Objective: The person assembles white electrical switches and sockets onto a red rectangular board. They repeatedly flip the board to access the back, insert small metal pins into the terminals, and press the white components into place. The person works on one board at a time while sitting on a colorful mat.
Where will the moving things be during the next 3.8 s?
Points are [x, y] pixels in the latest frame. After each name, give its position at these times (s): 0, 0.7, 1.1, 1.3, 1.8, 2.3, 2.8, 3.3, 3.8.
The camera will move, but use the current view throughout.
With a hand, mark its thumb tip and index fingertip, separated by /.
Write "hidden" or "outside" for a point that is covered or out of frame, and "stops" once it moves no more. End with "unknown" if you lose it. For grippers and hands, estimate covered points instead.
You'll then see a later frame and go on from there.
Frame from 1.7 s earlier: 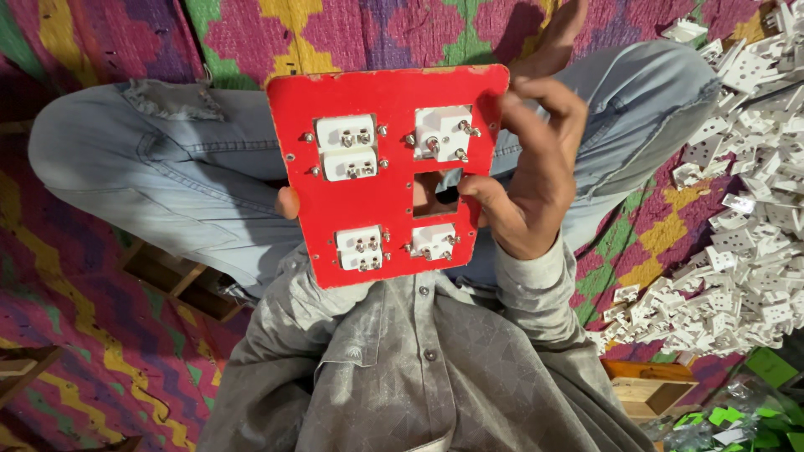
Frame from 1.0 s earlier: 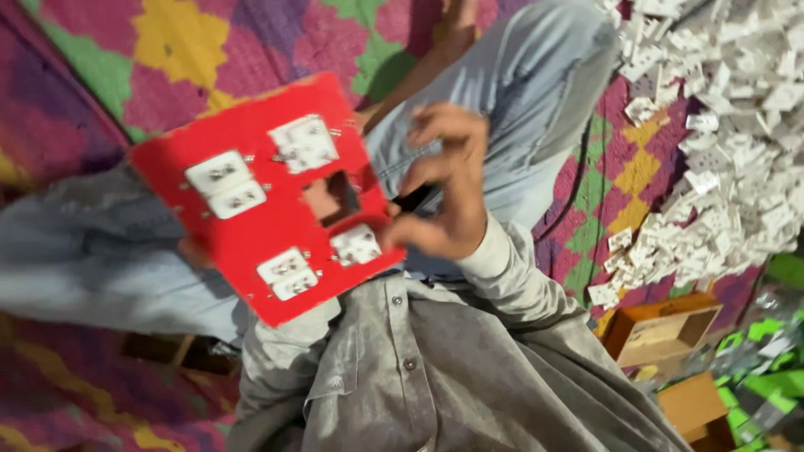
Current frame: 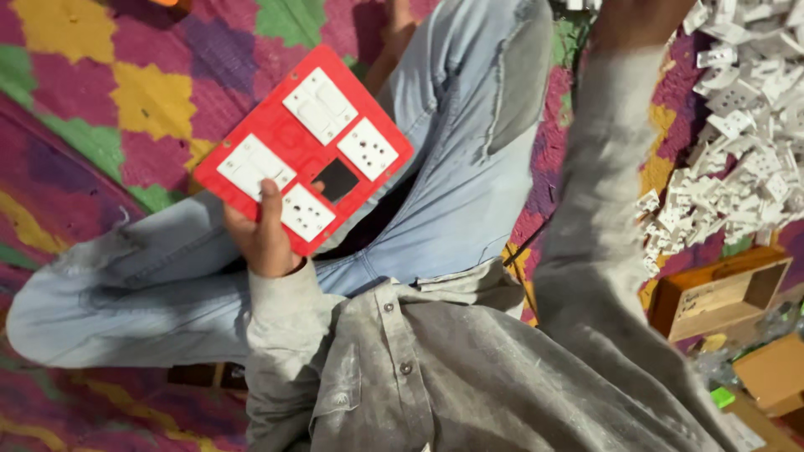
red switch board: [304, 148] [306, 129] [309, 131] [308, 132] [311, 124] [312, 108] [324, 110] [342, 111] [343, 114]
small white switch: hidden hidden [363, 161] [351, 163] [320, 157] [338, 149] [349, 149] [359, 150] [359, 152]
left hand: [269, 182]/[247, 156] [251, 157]/[258, 132] [255, 159]/[265, 138] [260, 165]/[271, 140] [316, 164]/[283, 137] [327, 146]/[268, 110] [341, 148]/[278, 116] [354, 152]/[310, 122] [356, 153]/[296, 119]

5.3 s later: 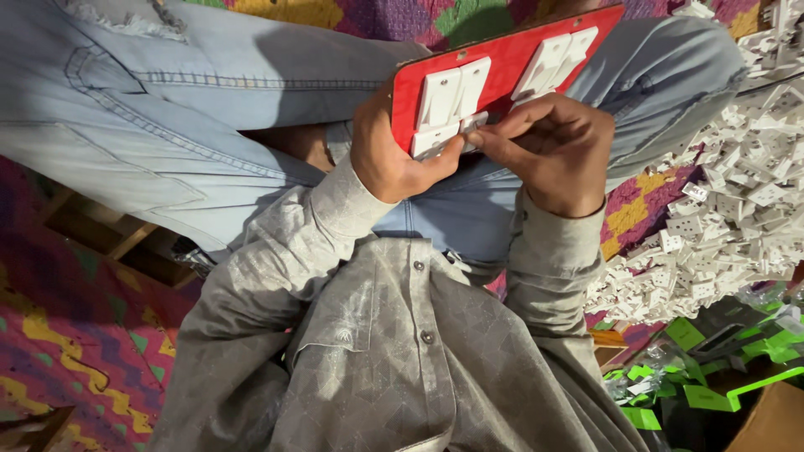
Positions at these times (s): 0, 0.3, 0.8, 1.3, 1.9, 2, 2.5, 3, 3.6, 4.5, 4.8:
red switch board: [500, 80] [502, 81] [503, 84] [501, 79] [508, 82] [506, 82] [497, 87] [520, 100] [460, 94] [416, 74] [421, 72]
small white switch: [472, 129] [475, 131] [475, 132] [473, 130] [479, 130] [477, 129] [474, 131] [489, 142] hidden hidden hidden
left hand: [460, 134]/[443, 75] [460, 136]/[445, 78] [460, 137]/[444, 80] [461, 135]/[443, 73] [462, 137]/[451, 77] [462, 136]/[451, 77] [463, 137]/[444, 81] [474, 148]/[464, 94] [438, 144]/[430, 75] [382, 113]/[368, 12] [386, 111]/[371, 14]
right hand: [484, 135]/[502, 126] [487, 133]/[508, 129] [487, 134]/[510, 132] [482, 134]/[489, 122] [511, 129]/[496, 119] [511, 128]/[496, 120] [481, 135]/[489, 124] [484, 150]/[634, 67] [449, 140]/outside [412, 92]/outside [417, 85]/outside

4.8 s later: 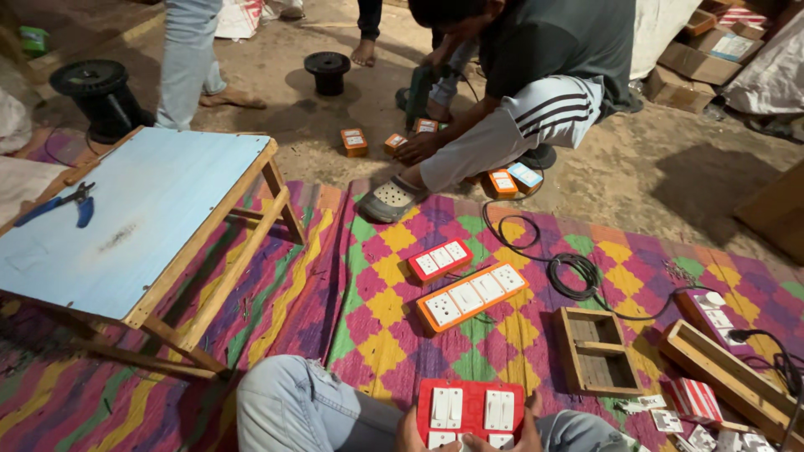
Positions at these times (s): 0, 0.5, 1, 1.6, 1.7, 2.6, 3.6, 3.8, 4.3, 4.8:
red switch board: [471, 427] [466, 427] [478, 416] [466, 405] [470, 409] [503, 433] [507, 424] [488, 401] [481, 421] [502, 420]
small white switch: hidden hidden hidden hidden hidden hidden [500, 412] [478, 396] [475, 414] [494, 409]
left hand: [452, 443]/[446, 396] [455, 433]/[442, 383] [460, 439]/[461, 412] [454, 420]/[456, 400] [455, 421]/[458, 404] outside/[486, 425] [459, 423]/[475, 413] [443, 412]/[453, 401] [434, 419]/[447, 407] [472, 412]/[462, 390]
right hand: [470, 436]/[498, 396] [470, 434]/[492, 398] [490, 416]/[505, 405] [482, 409]/[515, 394] [481, 411]/[506, 398] [544, 431]/[539, 411] [554, 406]/[560, 406] [547, 415]/[560, 403] outside outside

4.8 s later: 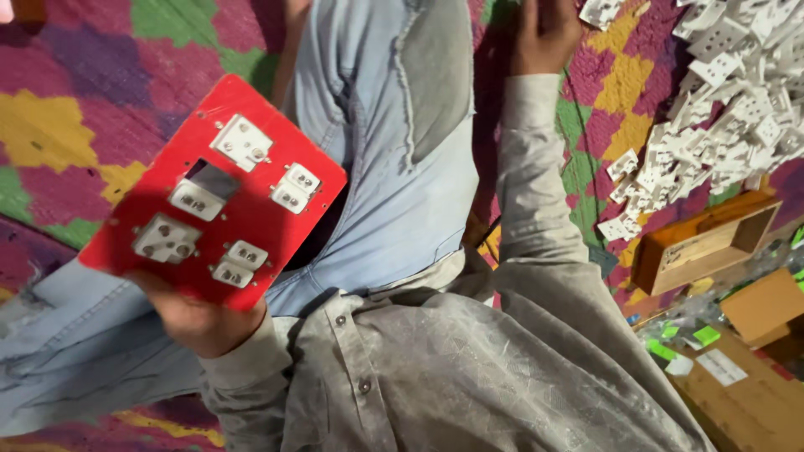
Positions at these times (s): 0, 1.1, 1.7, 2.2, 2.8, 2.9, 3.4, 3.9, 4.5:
red switch board: [221, 198] [253, 188] [243, 194] [229, 200] [226, 199] [228, 197] [225, 200] [223, 201] [191, 202]
small white switch: [197, 200] [235, 177] [228, 176] [218, 182] [217, 182] [219, 181] [215, 183] [212, 185] [181, 180]
left hand: [158, 269]/[130, 225] [185, 254]/[204, 206] [175, 241]/[216, 196] [171, 247]/[210, 201] [166, 246]/[211, 201] [169, 245]/[213, 201] [165, 249]/[210, 203] [160, 250]/[206, 202] [126, 259]/[157, 205]
right hand: outside [528, 99]/[527, 86] [513, 83]/[508, 87] [248, 207]/[243, 200] [236, 211]/[234, 203] [236, 211]/[235, 203] [238, 209]/[234, 205] [230, 214]/[239, 207] [190, 238]/[182, 234]

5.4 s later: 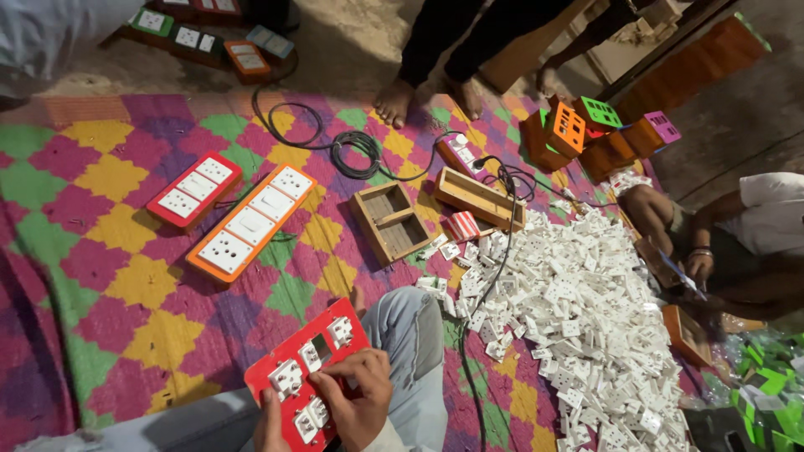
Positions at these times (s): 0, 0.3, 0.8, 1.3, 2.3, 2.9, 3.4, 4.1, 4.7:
red switch board: [312, 377] [303, 387] [309, 385] [339, 375] [353, 364] [352, 361] [345, 351] [351, 364] [359, 365]
small white switch: [310, 357] [302, 371] [306, 371] [336, 358] [346, 352] [345, 350] [358, 359] [375, 371] [375, 377]
left hand: [261, 392]/[292, 372] [266, 385]/[296, 369] [274, 378]/[300, 364] [288, 399]/[305, 373] [291, 391]/[320, 365] [291, 385]/[325, 359] [332, 405]/[325, 368] [371, 422]/[361, 361] [381, 434]/[369, 365]
right hand: [314, 379]/[326, 374] [311, 392]/[317, 384] [307, 391]/[328, 382] [347, 394]/[358, 367] [354, 382]/[358, 370] [355, 385]/[359, 371] [390, 379]/[381, 355] [387, 390]/[383, 358] [501, 324]/[501, 321]

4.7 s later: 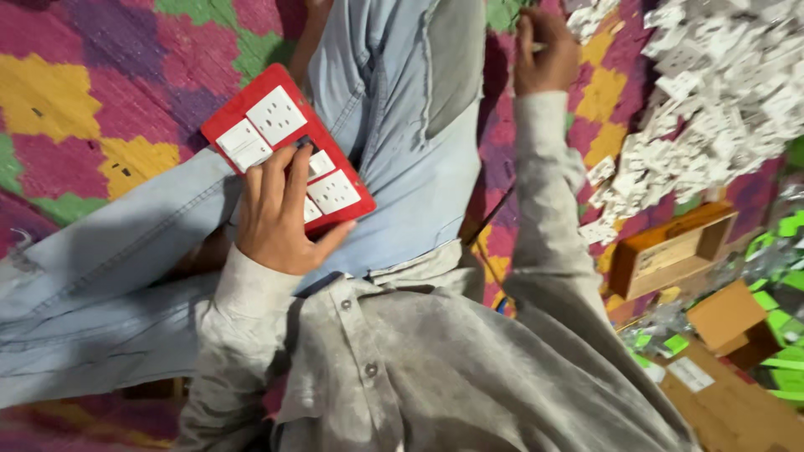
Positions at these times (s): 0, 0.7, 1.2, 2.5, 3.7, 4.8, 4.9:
red switch board: [289, 153] [308, 180] [310, 181] [320, 135] [283, 147] [280, 165] [273, 156]
small white switch: [319, 164] [336, 173] [334, 166] [354, 133] [308, 138] [253, 160] [246, 152]
left hand: [349, 227]/[303, 151] [365, 231]/[320, 161] [367, 225]/[320, 157] [376, 207]/[321, 133] [365, 198]/[298, 139] [177, 207]/[212, 156] [171, 204]/[209, 148]
right hand: [520, 22]/[521, 17] [476, 22]/[486, 32] outside [343, 138]/[344, 132] [328, 146]/[337, 152] [532, 101]/[535, 92] [525, 109]/[528, 101]

